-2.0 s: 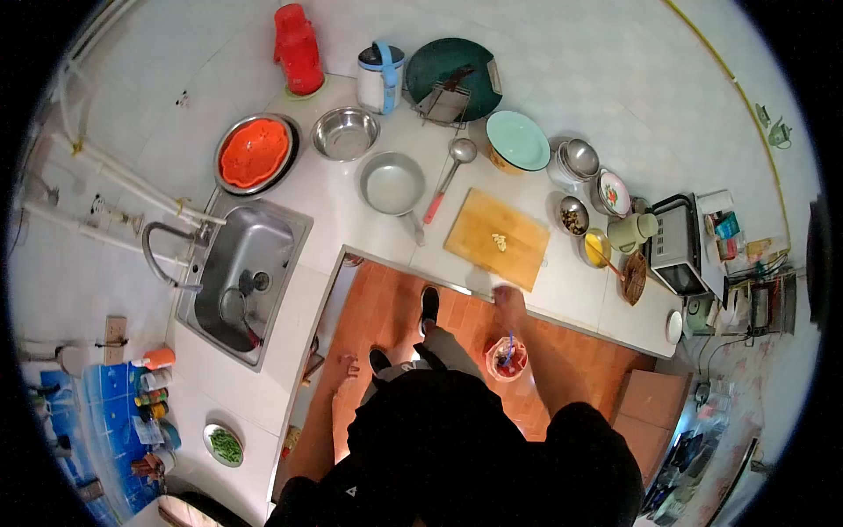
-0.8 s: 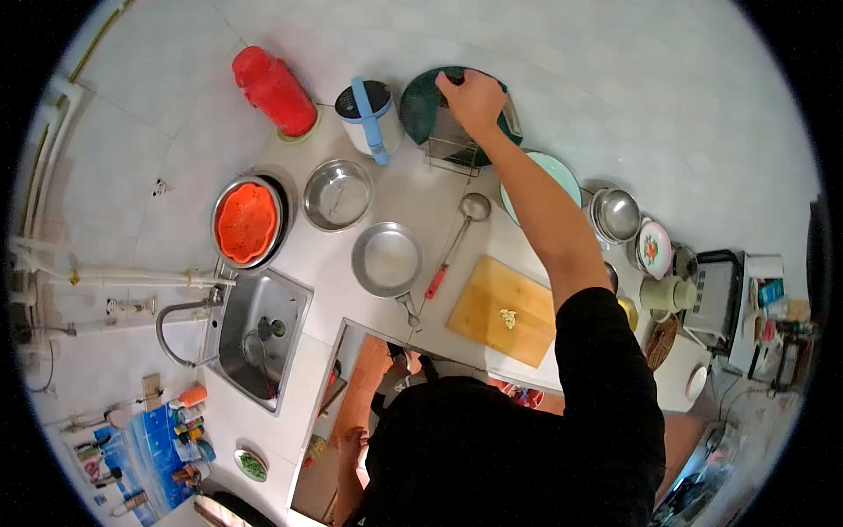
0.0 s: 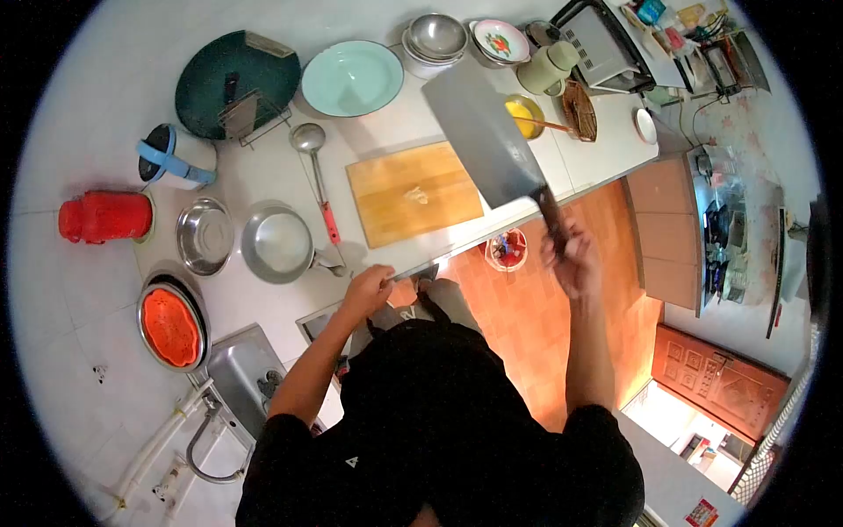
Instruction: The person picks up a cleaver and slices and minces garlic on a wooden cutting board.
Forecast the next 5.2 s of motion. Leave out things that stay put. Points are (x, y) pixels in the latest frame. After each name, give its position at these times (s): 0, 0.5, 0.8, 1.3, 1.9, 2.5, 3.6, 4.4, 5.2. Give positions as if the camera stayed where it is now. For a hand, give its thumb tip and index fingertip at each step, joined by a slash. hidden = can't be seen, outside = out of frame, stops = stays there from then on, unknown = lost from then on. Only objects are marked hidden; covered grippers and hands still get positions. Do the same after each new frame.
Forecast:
steel cleaver with dark handle: (494, 148) (508, 193) (479, 192) (461, 180) (438, 192) (435, 192) stops
left hand: (390, 285)/(390, 271) (423, 209)/(428, 189) (429, 203)/(429, 189) stops
right hand: (575, 235)/(569, 226) (514, 238)/(521, 245) (489, 232)/(493, 237) (467, 213)/(471, 211) (453, 221)/(455, 209) (451, 219)/(452, 209) stops

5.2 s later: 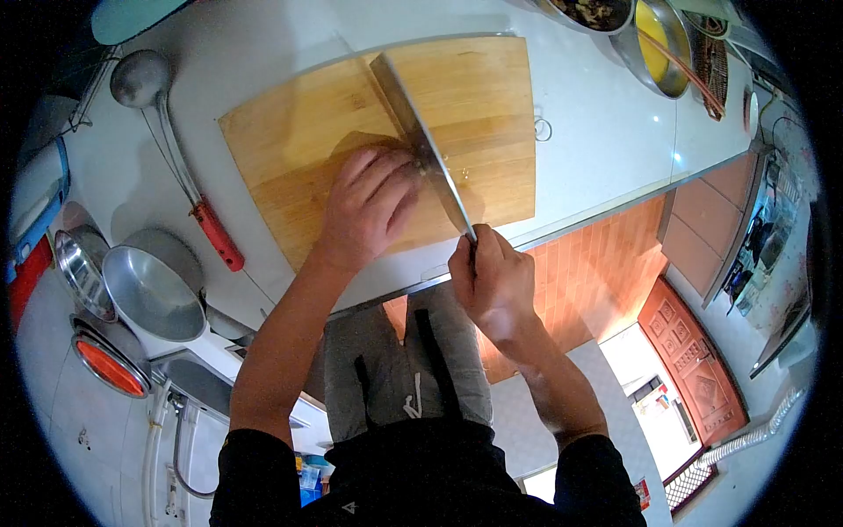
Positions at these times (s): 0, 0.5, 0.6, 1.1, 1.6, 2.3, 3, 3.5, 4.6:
steel cleaver with dark handle: (427, 148) (428, 161) (423, 159) (429, 163) (430, 165) (459, 157) (447, 175) (442, 176) (430, 165)
right hand: (462, 243)/(468, 246) (464, 253)/(470, 259) (461, 249)/(467, 255) (466, 257)/(473, 265) (460, 264)/(469, 260) (474, 259)/(484, 255) (471, 271)/(476, 263) (472, 268)/(476, 261) (464, 257)/(472, 256)

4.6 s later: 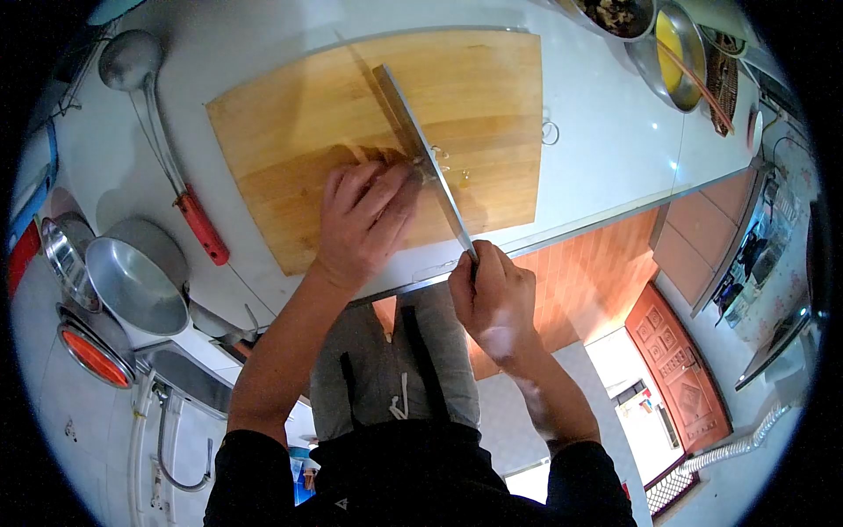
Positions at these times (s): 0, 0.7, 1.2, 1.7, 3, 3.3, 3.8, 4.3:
steel cleaver with dark handle: (429, 163) (431, 171) (442, 175) (440, 173) (446, 181) (434, 169) (440, 181) (445, 173)
right hand: (460, 263)/(468, 262) (460, 269)/(469, 271) (467, 276)/(476, 279) (468, 272)/(473, 270) (475, 277)/(481, 275) (467, 266)/(475, 266) (468, 276)/(477, 278) (470, 275)/(479, 279)

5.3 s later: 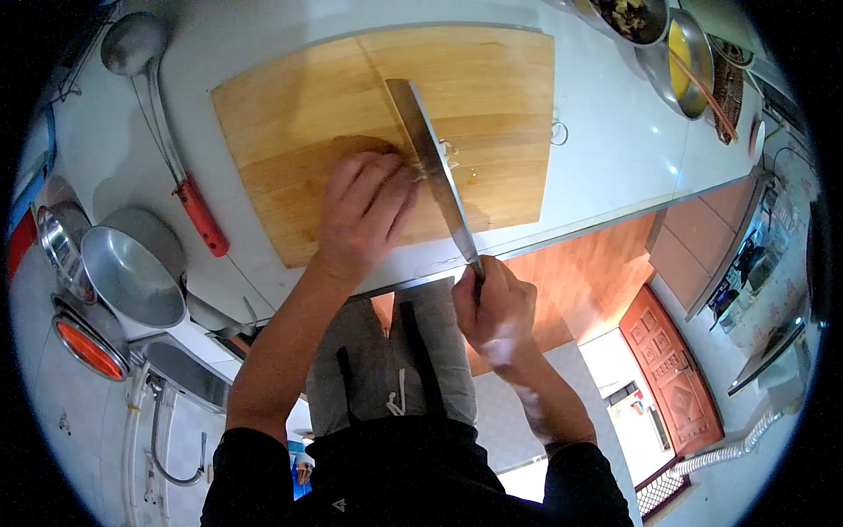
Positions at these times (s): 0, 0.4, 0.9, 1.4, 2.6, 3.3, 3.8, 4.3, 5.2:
steel cleaver with dark handle: (436, 171) (449, 156) (433, 169) (435, 169) (437, 157) (424, 171) (435, 168) (429, 153) (434, 158)
peeled garlic pieces: (420, 170) (421, 165) (419, 168) (419, 171) (416, 166) (432, 158) (413, 170) stops

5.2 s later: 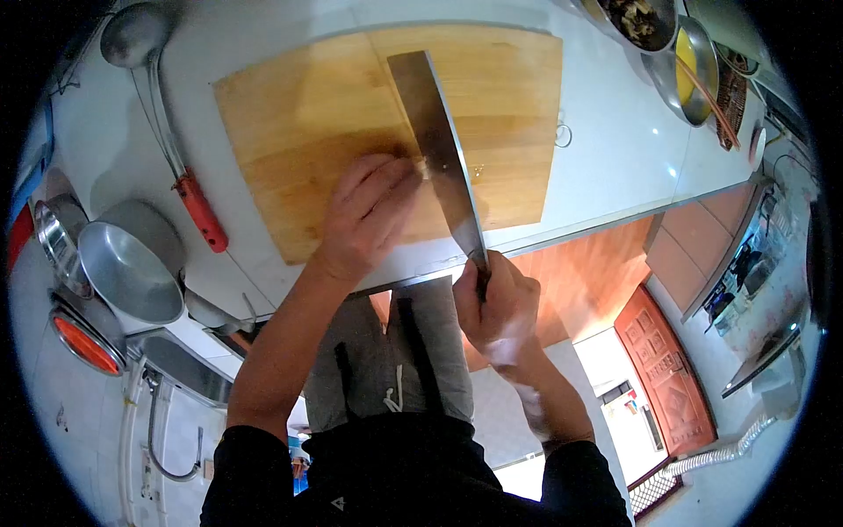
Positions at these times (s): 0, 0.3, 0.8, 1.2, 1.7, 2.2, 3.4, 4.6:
peeled garlic pieces: (423, 167) (421, 168) (420, 168) (453, 150) (453, 150) hidden (416, 164) (412, 173)
left hand: (408, 197)/(414, 177) (408, 195)/(414, 175) (409, 198)/(413, 178) (408, 198)/(412, 178) (406, 199)/(412, 176) (404, 198)/(411, 175) (410, 191)/(412, 172) (403, 209)/(397, 181)
right hand: (466, 268)/(475, 276) (461, 268)/(473, 276) (467, 264)/(474, 276) (452, 257)/(464, 263) (464, 262)/(469, 272) (460, 260)/(470, 265) (460, 269)/(468, 269) (471, 263)/(479, 268)

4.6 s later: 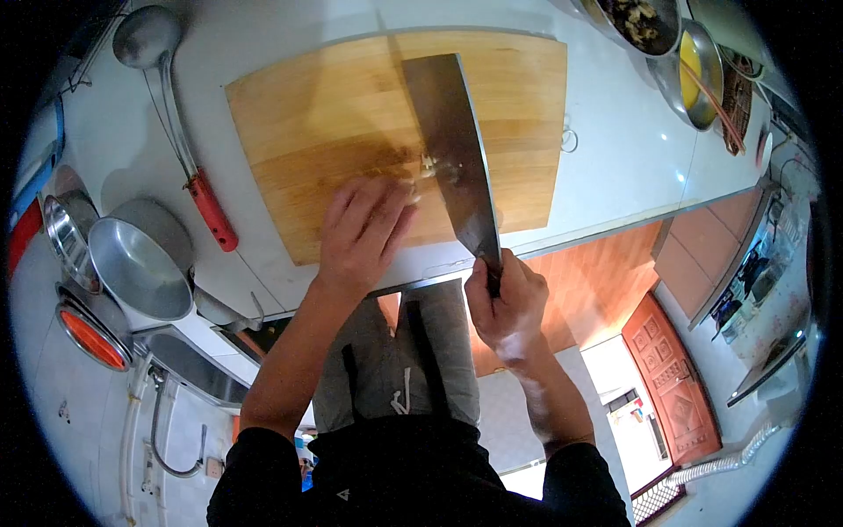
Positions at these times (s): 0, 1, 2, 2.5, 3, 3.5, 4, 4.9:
steel cleaver with dark handle: (457, 162) (448, 161) (444, 161) (445, 149) (442, 163) (438, 147) (437, 159) (427, 158)
peeled garlic pieces: (419, 177) (418, 165) (424, 164) (420, 160) (420, 163) (419, 163) (416, 163) (447, 157)
left hand: (410, 212)/(404, 184) (411, 189)/(414, 168) (409, 193)/(411, 169) (405, 192)/(405, 168) stops
right hand: (476, 265)/(484, 271) (474, 261)/(481, 276) (466, 261)/(472, 265) (461, 255)/(469, 262) (465, 263)/(471, 273) (457, 258)/(468, 265) (456, 264)/(464, 272) (448, 261)/(461, 268)

